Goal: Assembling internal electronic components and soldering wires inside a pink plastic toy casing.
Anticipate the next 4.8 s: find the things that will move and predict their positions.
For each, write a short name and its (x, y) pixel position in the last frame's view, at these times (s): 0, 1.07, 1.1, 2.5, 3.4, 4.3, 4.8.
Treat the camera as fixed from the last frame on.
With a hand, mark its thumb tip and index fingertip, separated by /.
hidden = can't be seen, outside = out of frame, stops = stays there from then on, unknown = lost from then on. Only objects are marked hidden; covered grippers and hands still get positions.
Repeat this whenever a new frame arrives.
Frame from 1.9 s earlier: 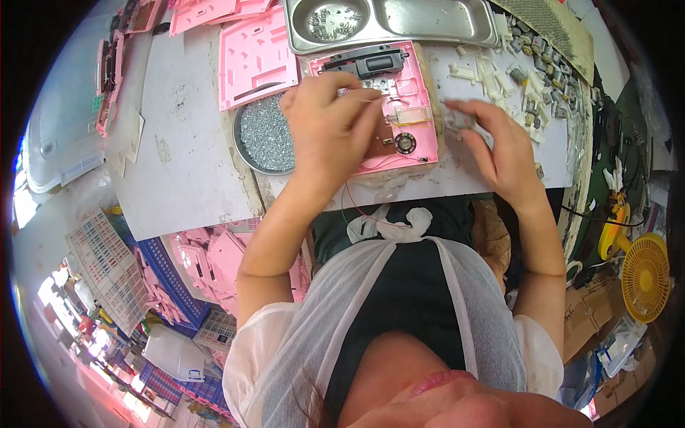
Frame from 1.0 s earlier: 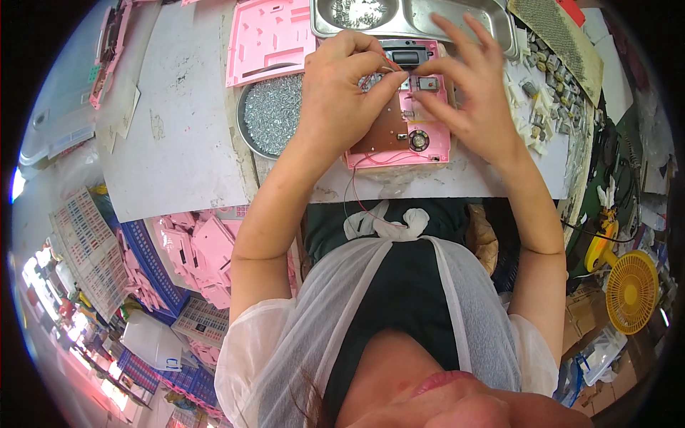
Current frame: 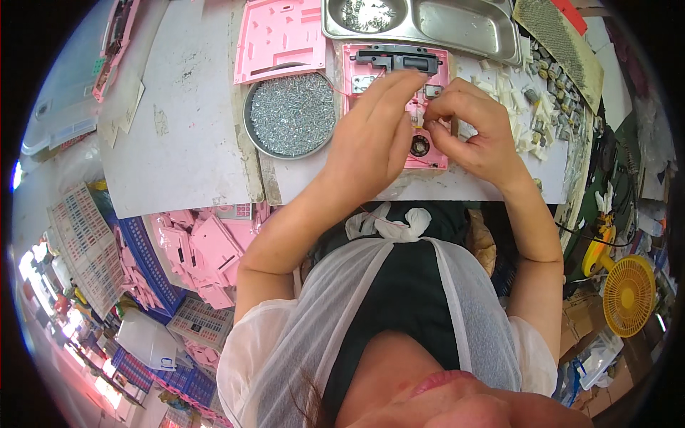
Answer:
black-handled soldering iron: hidden (600, 207) (586, 201) (505, 158) (519, 158) (518, 147) (507, 149)
left hand: (404, 109)/(415, 83) (427, 99)/(426, 91) (428, 100)/(426, 93) (428, 102)/(426, 97) (428, 101)/(427, 94) (434, 94)/(435, 86) (432, 95)/(428, 93)
right hand: (431, 128)/(433, 115) (604, 201)/(607, 193) (588, 192)/(592, 184) (487, 155)/(498, 137) (502, 154)/(519, 138) (498, 140)/(512, 125) (488, 144)/(501, 126)

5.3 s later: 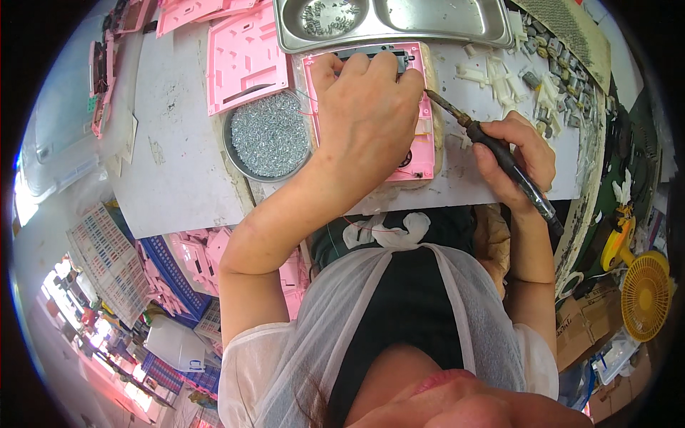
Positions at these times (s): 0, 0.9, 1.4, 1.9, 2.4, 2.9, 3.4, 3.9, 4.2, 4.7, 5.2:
black-handled soldering iron: (497, 151) (497, 154) (495, 151) (512, 152) (527, 156) (525, 155) (527, 150) (473, 99) (443, 71) (420, 70) (426, 70)
short red wire: (308, 114) (308, 114) hidden hidden hidden hidden (339, 94) (367, 83) (380, 85) stops
left hand: (407, 96)/(404, 92) (408, 94)/(404, 91) (409, 95)/(407, 92) (406, 95)/(403, 91) (405, 93)/(401, 88) (408, 95)/(400, 90) (324, 113)/(318, 102) (360, 87)/(352, 92) (364, 84)/(361, 74) (367, 95)/(364, 86) (372, 95)/(377, 95)
right hand: (473, 145)/(486, 124) (475, 147)/(488, 127) (471, 145)/(484, 125) (489, 144)/(503, 126) (505, 148)/(524, 131) (503, 146)/(521, 130) (509, 143)/(528, 123) (443, 98)/(452, 63) (411, 79)/(411, 34) (382, 86)/(381, 33) (392, 86)/(392, 33)

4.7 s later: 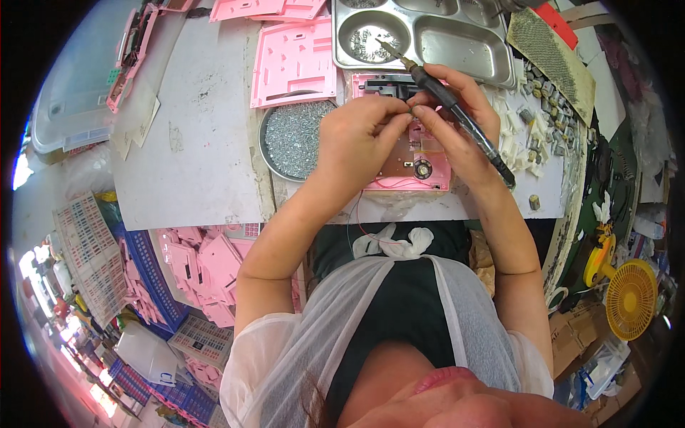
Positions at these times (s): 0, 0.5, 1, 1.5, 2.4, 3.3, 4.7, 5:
black-handled soldering iron: (449, 101) (455, 101) (457, 126) (480, 155) (481, 155) (478, 148) (528, 176) (522, 164)
short red wire: (412, 110) (417, 109) (408, 107) (407, 103) (407, 103) (406, 103) (385, 110) (385, 110)
left hand: (404, 115)/(402, 107) (408, 115)/(411, 116) (402, 112)/(398, 115) (402, 110)/(392, 106) (403, 109)/(393, 110) (402, 108)/(393, 107) (420, 146)/(420, 127) (425, 153)/(426, 148)
right hand: (417, 109)/(424, 67) (427, 110)/(434, 69) (432, 124)/(438, 88) (464, 158)/(473, 137) (463, 157)/(471, 139) (460, 148)/(466, 131) (516, 175)/(529, 161) (504, 169)/(519, 148)

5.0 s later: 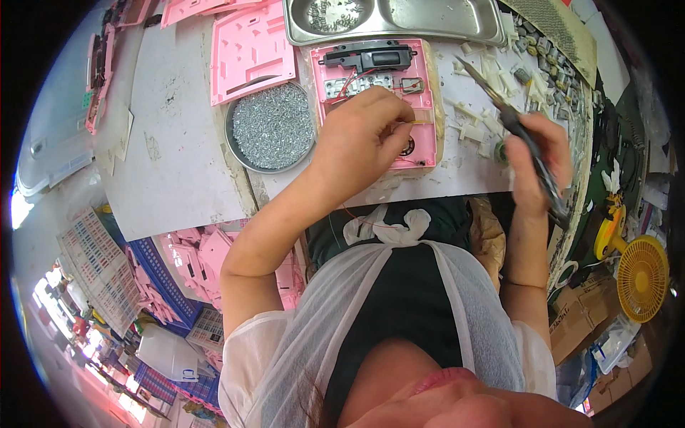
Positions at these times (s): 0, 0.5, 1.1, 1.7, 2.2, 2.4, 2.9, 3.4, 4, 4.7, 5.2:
black-handled soldering iron: (521, 132) (492, 117) (490, 174) (511, 176) (496, 178) (493, 179) (492, 175) (606, 192) (648, 211) hidden hidden
left hand: (407, 126)/(407, 119) (403, 129)/(400, 123) (397, 133)/(394, 127) (397, 136)/(398, 128) (399, 140)/(404, 131) (401, 140)/(406, 131) (399, 140)/(406, 130) (395, 141)/(400, 131) (390, 140)/(397, 127) (388, 145)/(393, 120) (386, 97)/(394, 81)
right hand: (501, 138)/(516, 114) (468, 136)/(486, 108) (471, 176)/(476, 158) (497, 178)/(504, 161) (482, 181)/(488, 164) (479, 181)/(485, 165) (476, 178)/(482, 161) (603, 182)/(607, 169) (651, 190)/(649, 190) (447, 169)/(447, 145) (437, 115)/(445, 100)

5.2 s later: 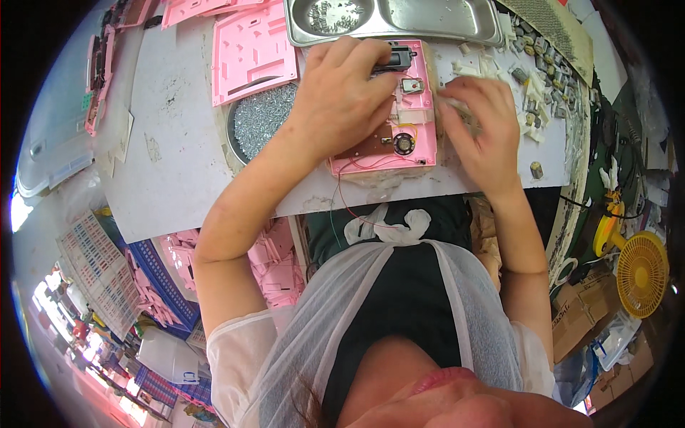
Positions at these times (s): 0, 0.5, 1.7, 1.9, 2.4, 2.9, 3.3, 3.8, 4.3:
pink plastic casing cover: hidden hidden hidden hidden hidden outside (542, 67) (523, 86) (512, 92)
left hand: (385, 97)/(394, 82) (384, 105)/(408, 84) (370, 119)/(391, 97) (360, 125)/(385, 95) (372, 146)/(396, 100) (360, 133)/(387, 96) (351, 130)/(379, 95) (394, 133)/(413, 90) (394, 128)/(418, 86)
right hand: (437, 114)/(445, 100) (424, 94)/(434, 93) (426, 91)/(433, 89) (500, 43)/(496, 38) unknown

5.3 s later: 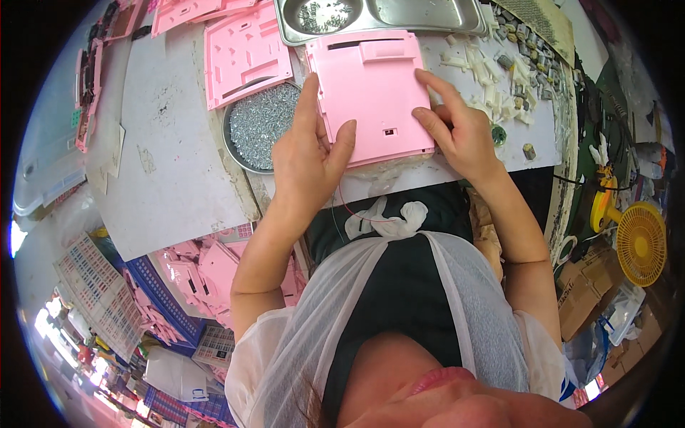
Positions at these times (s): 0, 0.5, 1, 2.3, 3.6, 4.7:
grey electric screwdriver: hidden hidden outside (582, 171) (586, 128) (569, 125)
left hand: (352, 128)/(314, 82) (305, 134)/(296, 117) (273, 110)/(264, 119) (416, 169)/(391, 161) (360, 108)/(347, 95) (395, 137)/(394, 132)
right hand: (416, 112)/(420, 71) (427, 100)/(417, 72) unknown

